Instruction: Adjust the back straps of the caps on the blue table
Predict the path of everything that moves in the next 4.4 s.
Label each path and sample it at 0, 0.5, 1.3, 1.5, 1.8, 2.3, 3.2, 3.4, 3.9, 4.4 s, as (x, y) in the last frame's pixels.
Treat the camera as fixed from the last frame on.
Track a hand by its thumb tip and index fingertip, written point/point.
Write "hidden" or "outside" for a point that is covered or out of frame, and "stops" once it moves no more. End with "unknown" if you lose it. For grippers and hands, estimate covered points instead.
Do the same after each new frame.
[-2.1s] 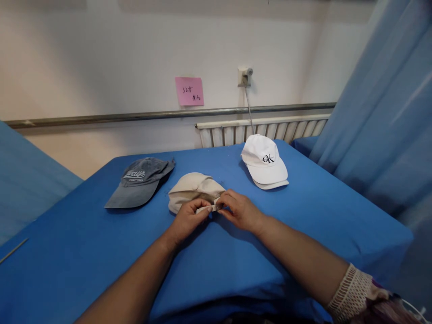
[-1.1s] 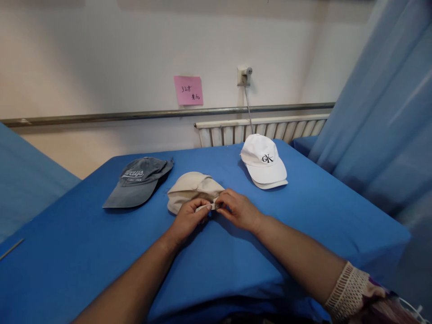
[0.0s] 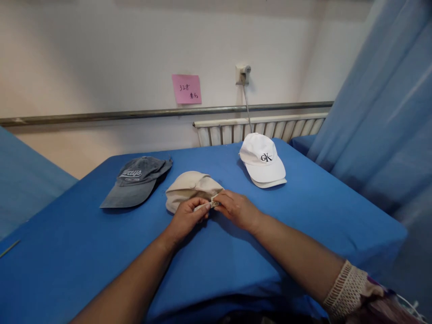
left hand: (213, 206)/(209, 212) (213, 207)/(211, 212) (212, 206)/(209, 205) (212, 206)/(208, 208) (212, 205)/(210, 203) (208, 202)/(207, 200) (212, 206)/(210, 202) (212, 205)/(209, 202) (208, 201)/(206, 200) (212, 207)/(210, 201)

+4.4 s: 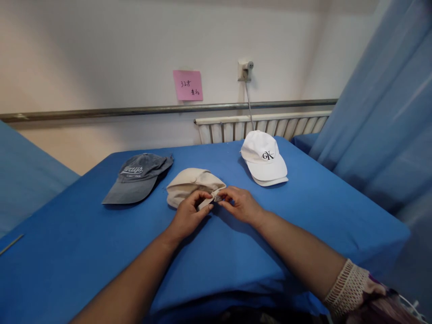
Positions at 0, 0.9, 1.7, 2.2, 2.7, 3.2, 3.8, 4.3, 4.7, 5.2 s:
right hand: (220, 203)/(215, 198) (220, 204)/(215, 198) (220, 205)/(214, 202) (220, 205)/(214, 201) (219, 205)/(213, 200) (222, 205)/(217, 201) (224, 201)/(224, 198) (221, 199)/(224, 194) stops

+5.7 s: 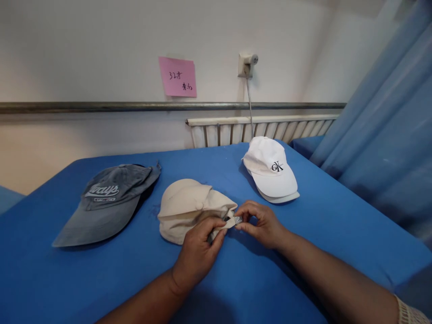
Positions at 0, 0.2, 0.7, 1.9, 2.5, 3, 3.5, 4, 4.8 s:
left hand: (224, 230)/(227, 226) (225, 233)/(228, 229) (225, 232)/(234, 226) (223, 231)/(234, 229) (225, 232)/(230, 223) (228, 233)/(230, 230) (226, 233)/(227, 232) (232, 236)/(233, 222) (226, 233)/(225, 228)
right hand: (236, 226)/(234, 219) (236, 227)/(234, 221) (235, 229)/(233, 224) (235, 232)/(232, 225) (235, 231)/(233, 224) (234, 234)/(232, 229) (234, 234)/(231, 229) (234, 233)/(231, 227) (241, 211)/(243, 215)

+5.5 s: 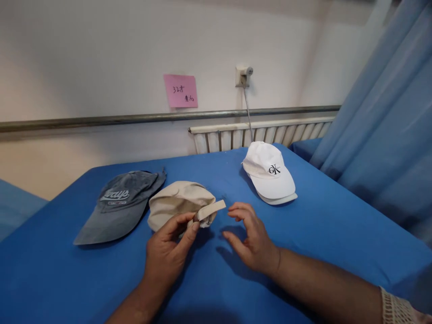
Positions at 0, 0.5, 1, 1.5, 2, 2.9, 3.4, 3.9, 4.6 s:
left hand: (198, 223)/(197, 217) (202, 234)/(202, 227) (201, 234)/(200, 226) (203, 233)/(204, 224) (202, 233)/(206, 223) (203, 236)/(208, 228) (202, 236)/(206, 233) (208, 236)/(208, 220) (190, 234)/(198, 222)
right hand: (230, 233)/(230, 215) (217, 211)/(224, 214) (226, 212)/(229, 210) (208, 231)/(202, 225) (211, 228)/(205, 223) (214, 229)/(208, 233) (221, 223)/(221, 208) (218, 230)/(212, 225) (221, 224)/(208, 222)

